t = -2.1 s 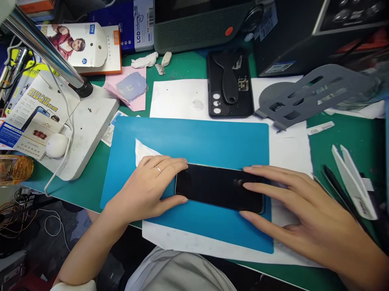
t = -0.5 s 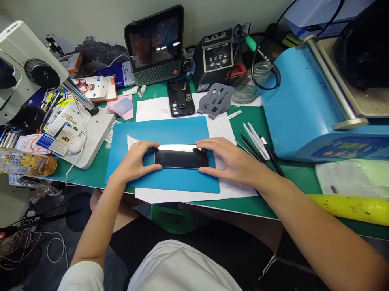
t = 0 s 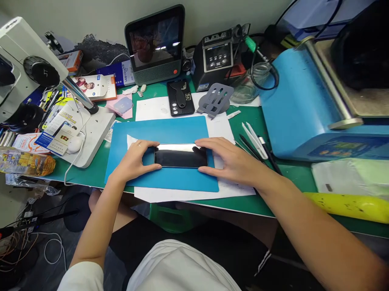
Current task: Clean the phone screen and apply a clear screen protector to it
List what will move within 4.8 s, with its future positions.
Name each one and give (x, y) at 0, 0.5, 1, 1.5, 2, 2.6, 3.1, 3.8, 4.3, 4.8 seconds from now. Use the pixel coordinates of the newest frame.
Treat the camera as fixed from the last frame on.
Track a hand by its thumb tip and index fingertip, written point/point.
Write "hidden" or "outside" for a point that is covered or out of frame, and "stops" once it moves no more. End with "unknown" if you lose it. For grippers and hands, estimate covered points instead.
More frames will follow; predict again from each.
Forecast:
white cleaning wipe: (131, 141) (131, 141) (131, 141) (131, 141) (131, 141) (131, 141) (131, 141) (133, 147) (134, 151) (143, 147)
left hand: (161, 165)/(160, 146) (161, 164)/(159, 144) (161, 164)/(160, 145) (161, 166)/(160, 147) (161, 164)/(159, 145) (159, 163)/(158, 144) (160, 164)/(159, 145) (152, 153)/(148, 147) (137, 153)/(137, 156) (156, 157)/(158, 158)
right hand: (198, 166)/(191, 145) (201, 166)/(192, 144) (201, 165)/(192, 144) (200, 165)/(193, 146) (200, 165)/(192, 147) (198, 165)/(191, 146) (198, 165)/(190, 148) (195, 167)/(189, 144) (200, 156)/(192, 140) (204, 155)/(192, 139)

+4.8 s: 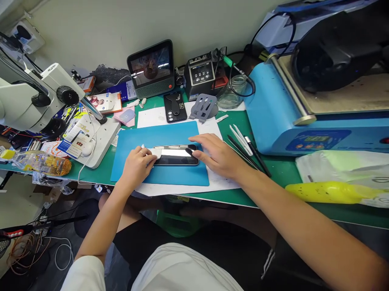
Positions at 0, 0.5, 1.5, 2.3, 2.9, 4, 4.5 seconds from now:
white cleaning wipe: (145, 150) (165, 149) (174, 146) (163, 148) (170, 143) (173, 152) (153, 152)
left hand: (155, 157)/(157, 159) (167, 154)/(169, 157) (172, 148)/(174, 150) (161, 152)/(163, 155) (168, 148)/(171, 149) (173, 162)/(174, 154) (156, 159)/(157, 150)
right hand: (192, 152)/(184, 141) (194, 150)/(184, 140) (196, 144)/(187, 140) (198, 146)/(187, 142) (198, 146)/(187, 142) stops

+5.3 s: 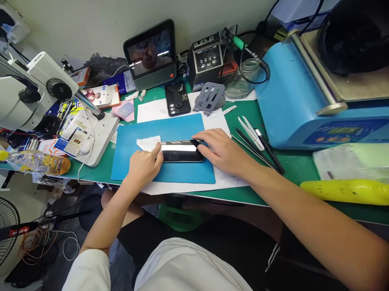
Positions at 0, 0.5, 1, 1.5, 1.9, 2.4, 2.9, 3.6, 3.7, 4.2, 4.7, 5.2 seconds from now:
white cleaning wipe: (150, 145) (164, 144) (172, 147) (168, 147) (167, 143) (172, 149) (177, 146) (183, 147) (181, 147) (177, 142) (179, 144) (180, 152)
left hand: (157, 152)/(158, 144) (162, 159)/(172, 151) (166, 162)/(178, 154) (167, 150)/(172, 149) (169, 150)/(161, 147) (172, 156)/(165, 151) (179, 153)/(171, 148) (183, 153)/(174, 148) (182, 152)/(173, 147) (176, 151)/(170, 137) (180, 152)/(171, 138) (184, 163)/(176, 149)
right hand: (199, 144)/(189, 140) (199, 145)/(190, 140) (198, 144)/(189, 140) (198, 144)/(189, 140) (198, 144)/(188, 141) (198, 145)/(188, 141) (198, 145)/(189, 141) (198, 145)/(189, 140) (199, 146)/(190, 141) (198, 145)/(190, 140) (197, 145)/(190, 140) (207, 136)/(195, 133)

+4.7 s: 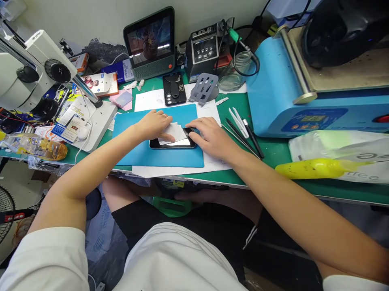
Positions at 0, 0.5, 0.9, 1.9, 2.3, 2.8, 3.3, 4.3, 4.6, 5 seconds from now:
white cleaning wipe: (173, 133) (174, 140) (173, 140) (173, 137) (170, 136) (165, 137) (179, 129) (185, 138) (160, 137) (154, 142)
left hand: (174, 141)/(166, 127) (177, 150)/(170, 137) (184, 159)/(177, 139) (196, 168)/(174, 139) (200, 170)/(182, 136) (197, 162)/(176, 134) (206, 145)/(188, 125) (217, 160)/(197, 134) (189, 156)/(168, 136) (181, 160)/(162, 139)
right hand: (190, 133)/(183, 128) (198, 124)/(188, 121) (196, 126)/(187, 124) (179, 152)/(170, 143) (177, 157)/(168, 144) (196, 132)/(181, 127) (210, 120)/(195, 116) (201, 123)/(192, 121) (196, 127)/(189, 123) (195, 128)/(188, 124)

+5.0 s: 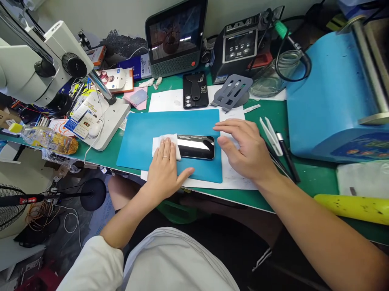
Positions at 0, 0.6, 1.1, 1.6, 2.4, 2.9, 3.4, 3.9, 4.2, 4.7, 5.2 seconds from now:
white cleaning wipe: (166, 146) (164, 145) (167, 143) (170, 145) (181, 142) (173, 147) (178, 138) (191, 140) (193, 140) stops
left hand: (195, 170)/(175, 144) (196, 171)/(173, 142) (198, 168)/(178, 138) (201, 172)/(182, 142) (208, 169)/(193, 139) (198, 177)/(186, 146) (183, 149)/(189, 147) (188, 149)/(195, 144) (188, 150)/(197, 145) (190, 152)/(203, 146) (185, 150)/(201, 142)

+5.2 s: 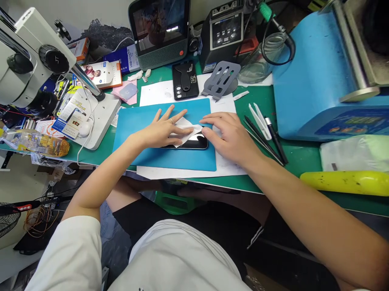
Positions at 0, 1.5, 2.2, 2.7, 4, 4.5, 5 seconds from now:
white cleaning wipe: (186, 131) (175, 125) (176, 124) (176, 124) (177, 124) (162, 132) (175, 130)
left hand: (178, 142)/(193, 133) (181, 132)/(179, 110) (180, 132)/(180, 110) (181, 131)/(179, 109) (180, 133)/(176, 109) (167, 139)/(162, 117) (176, 142)/(172, 112)

